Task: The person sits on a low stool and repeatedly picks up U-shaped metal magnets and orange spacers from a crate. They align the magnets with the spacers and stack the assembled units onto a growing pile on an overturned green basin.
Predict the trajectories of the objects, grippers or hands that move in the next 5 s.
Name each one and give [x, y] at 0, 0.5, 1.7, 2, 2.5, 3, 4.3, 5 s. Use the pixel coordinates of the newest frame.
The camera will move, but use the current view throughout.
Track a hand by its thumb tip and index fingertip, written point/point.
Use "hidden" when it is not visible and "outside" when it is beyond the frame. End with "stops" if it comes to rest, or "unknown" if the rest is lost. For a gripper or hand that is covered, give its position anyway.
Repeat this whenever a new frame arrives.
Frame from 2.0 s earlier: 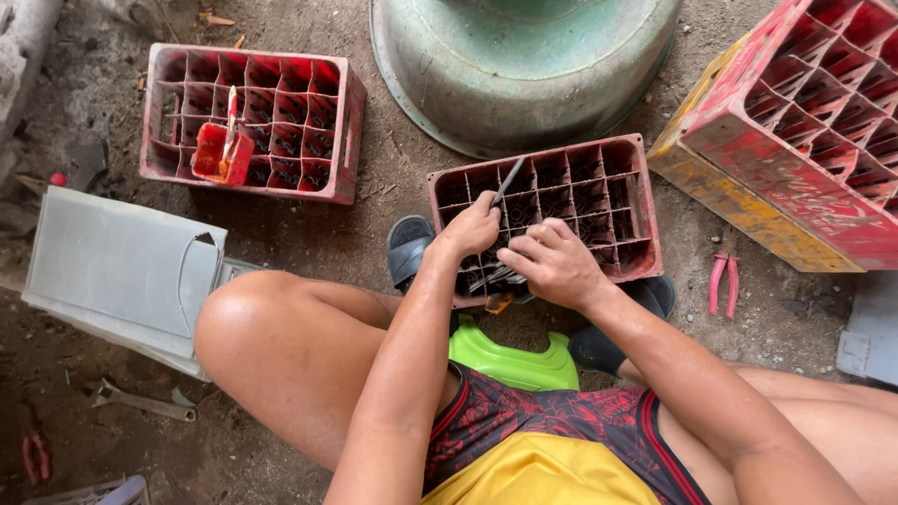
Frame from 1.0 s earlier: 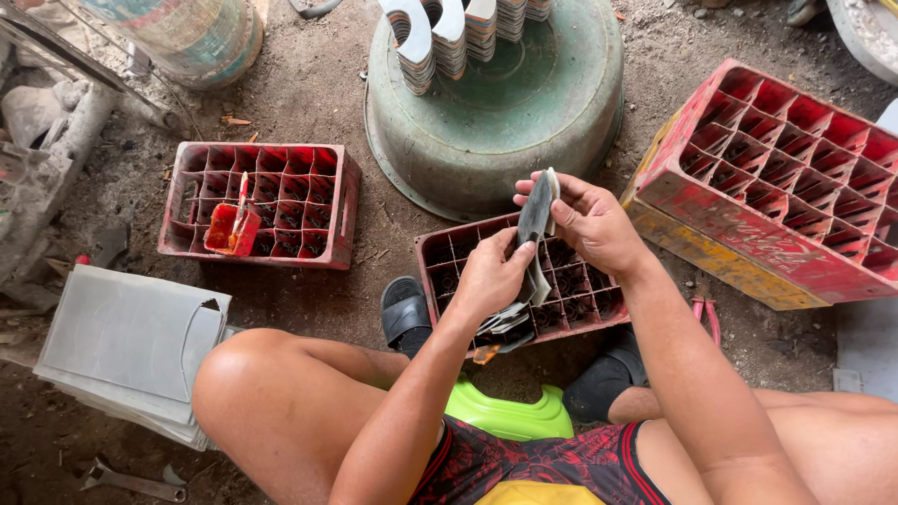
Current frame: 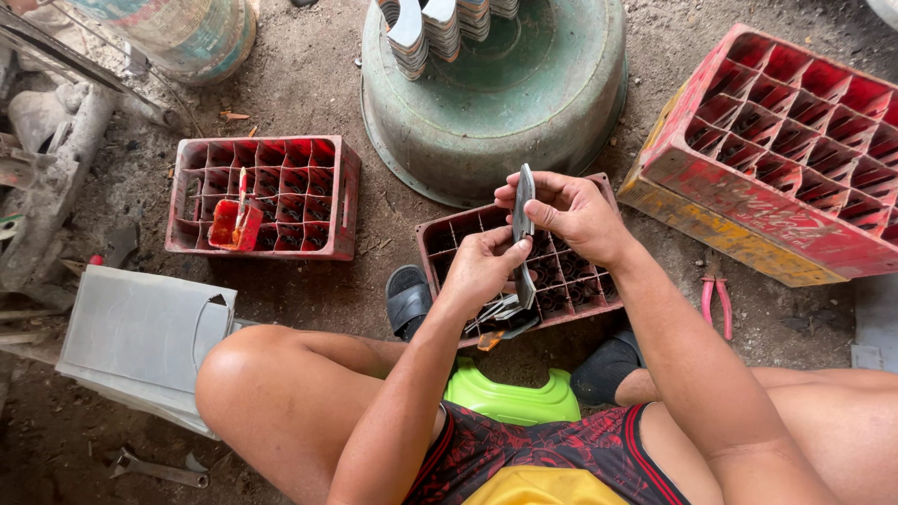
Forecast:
bunch of grey U-shaped metal plates: [523, 231] [535, 250] [540, 237] [558, 255] [534, 227] [439, 201] [530, 186] [527, 186]
left hand: [530, 242]/[537, 241] [539, 253]/[550, 260] [517, 243]/[536, 271] [539, 255]/[551, 296] [503, 229]/[520, 262] [410, 199]/[430, 201] [532, 240]/[523, 201] [533, 244]/[526, 203]
right hand: [525, 207]/[511, 182] [530, 241]/[518, 180] [539, 192]/[530, 172] [608, 143]/[573, 198] [602, 162]/[551, 180] [518, 286]/[514, 280] [538, 175]/[527, 150] [534, 174]/[523, 150]

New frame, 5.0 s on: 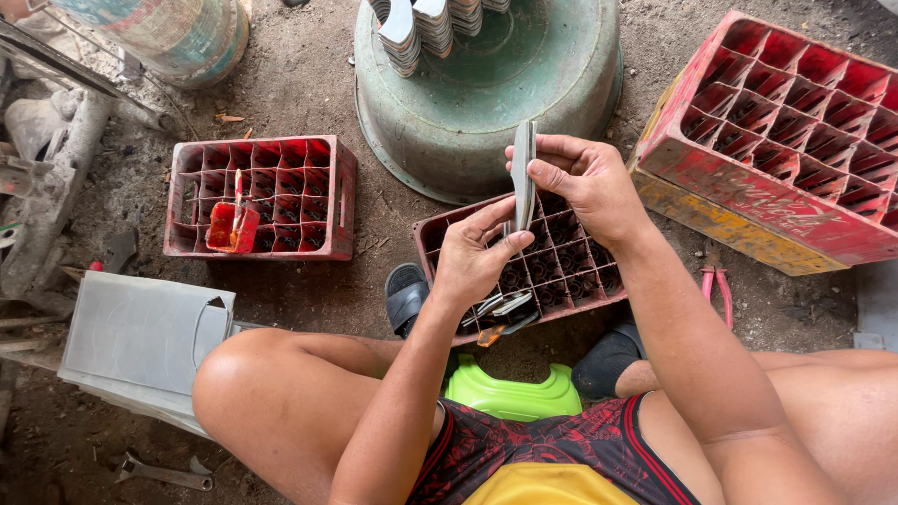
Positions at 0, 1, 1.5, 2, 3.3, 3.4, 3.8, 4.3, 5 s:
bunch of grey U-shaped metal plates: [523, 180] [529, 221] [531, 222] [536, 227] [544, 247] [511, 223] [490, 72] outside outside
left hand: [531, 238]/[523, 196] [533, 235]/[552, 216] [535, 240]/[547, 222] [539, 244]/[547, 222] [525, 244]/[538, 282] [506, 218]/[520, 253] [463, 157]/[444, 168] [506, 215]/[467, 198] [493, 222]/[461, 197]
right hand: [530, 167]/[518, 143] [522, 214]/[520, 130] [528, 184]/[515, 165] [535, 163]/[521, 172] [585, 119]/[551, 171] [562, 127]/[540, 157] [495, 89]/[504, 66] outside outside

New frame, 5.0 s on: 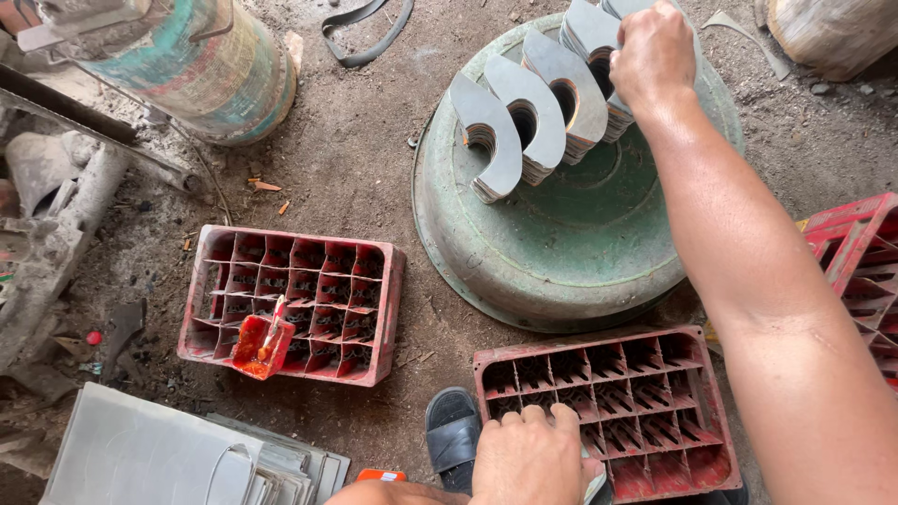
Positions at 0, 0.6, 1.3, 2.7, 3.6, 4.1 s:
bunch of grey U-shaped metal plates: hidden hidden hidden [578, 502] [607, 503] outside
left hand: [594, 474]/[547, 412] [592, 478]/[546, 413] [593, 465]/[548, 412] outside [564, 450]/[563, 448] [519, 461]/[584, 467]
right hand: [619, 53]/[626, 45] [599, 61]/[612, 35] [615, 49]/[625, 30] outside [624, 486]/[630, 434] outside/[575, 485]

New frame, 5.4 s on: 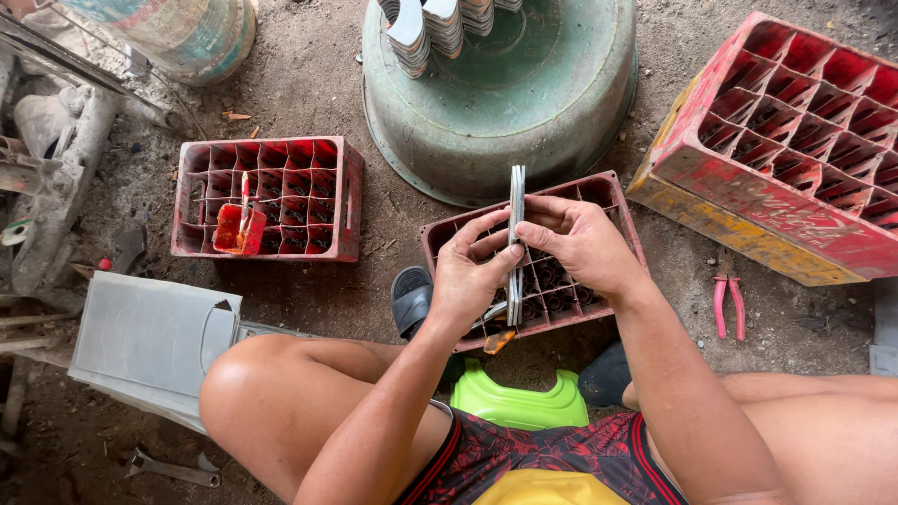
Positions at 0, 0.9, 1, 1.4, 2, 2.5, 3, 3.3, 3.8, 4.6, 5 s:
bunch of grey U-shaped metal plates: [516, 244] [518, 243] [518, 243] [528, 256] [534, 257] [542, 248] [542, 260] [532, 260] stops
left hand: [518, 249]/[511, 211] [520, 248]/[514, 212] [522, 248]/[514, 210] [528, 255]/[520, 244] [531, 260]/[526, 251] [515, 248]/[502, 248] [540, 268]/[513, 260] [535, 269]/[510, 258] [534, 256]/[509, 255] [538, 269]/[529, 255] [531, 268]/[531, 251]
right hand: [522, 231]/[509, 204] [522, 227]/[513, 199] [520, 228]/[509, 201] [528, 257]/[534, 168] [533, 256]/[545, 164] [549, 236]/[565, 158] [544, 251]/[552, 172] [539, 256]/[554, 164] [533, 255]/[540, 170] [538, 204]/[532, 196] [540, 210]/[529, 200]

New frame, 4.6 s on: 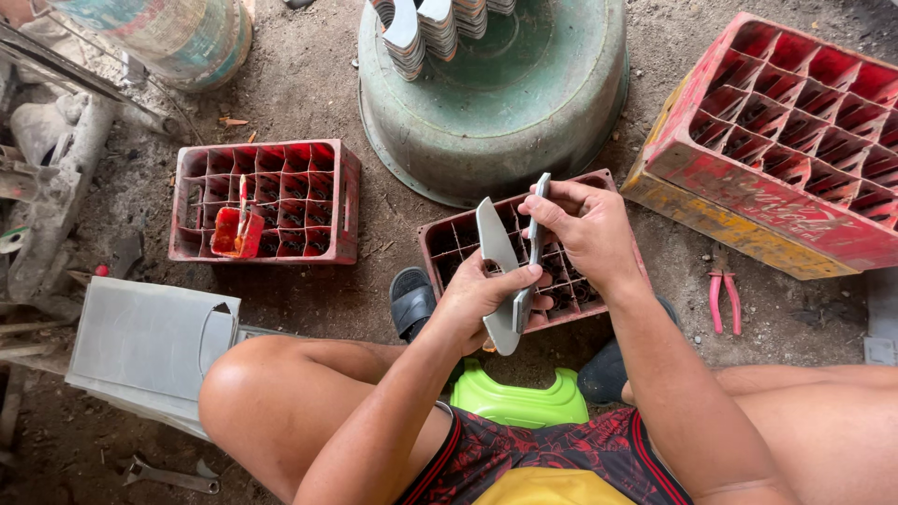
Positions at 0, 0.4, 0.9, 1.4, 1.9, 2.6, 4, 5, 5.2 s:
bunch of grey U-shaped metal plates: [519, 264] [520, 257] [579, 231] [536, 219] [534, 223] [535, 234] [540, 253] [562, 278] [556, 285]
left hand: [534, 266]/[525, 252] [527, 265]/[527, 248] [495, 234]/[481, 220] [518, 248]/[506, 223] [535, 259]/[522, 232] [537, 255]/[532, 234] [545, 277]/[557, 263] [542, 265]/[564, 301] [546, 272]/[555, 318]
right hand: [533, 201]/[527, 194] [535, 207]/[524, 197] [592, 175]/[583, 169] [565, 192]/[549, 163] [549, 203]/[543, 168] [552, 194]/[539, 174] [544, 257]/[537, 163] [617, 163]/[580, 221] [604, 167]/[572, 225]

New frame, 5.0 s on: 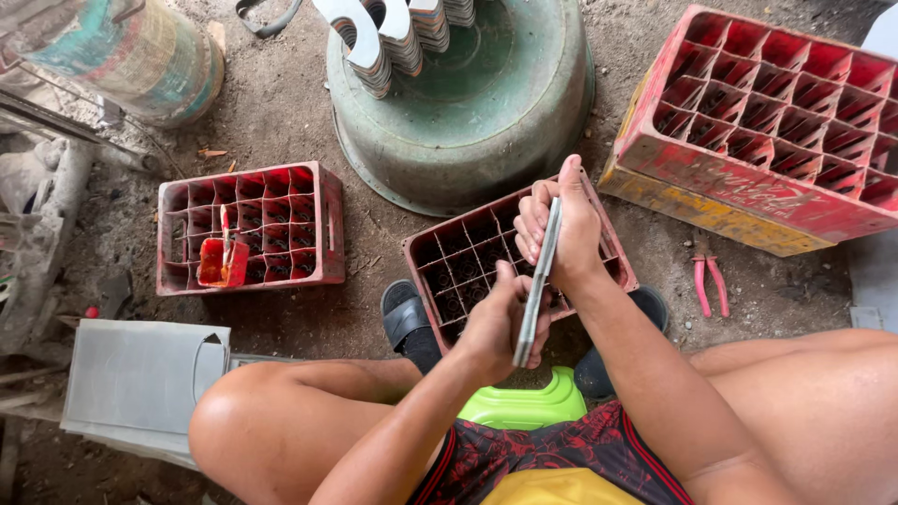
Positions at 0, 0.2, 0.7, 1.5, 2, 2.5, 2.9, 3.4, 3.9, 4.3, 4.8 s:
bunch of grey U-shaped metal plates: [539, 281] [534, 288] [518, 264] [521, 260] [533, 277] [475, 191] [490, 105] outside outside [446, 10] [446, 10]
left hand: [519, 269]/[543, 302] [524, 276]/[537, 320] [475, 253]/[522, 286] [488, 247]/[515, 274] [509, 265]/[523, 303] [420, 166]/[462, 198] [414, 144]/[395, 153] [455, 204]/[418, 192] [448, 200]/[412, 190] [419, 197]/[389, 197] [416, 291]/[429, 284]
right hand: [579, 164]/[551, 223] [567, 169]/[543, 227] [585, 153]/[537, 206] [546, 167]/[528, 218] [586, 161]/[554, 230] [455, 215]/[455, 188] [451, 93]/[457, 71] outside outside outside [507, 70]/[511, 64]

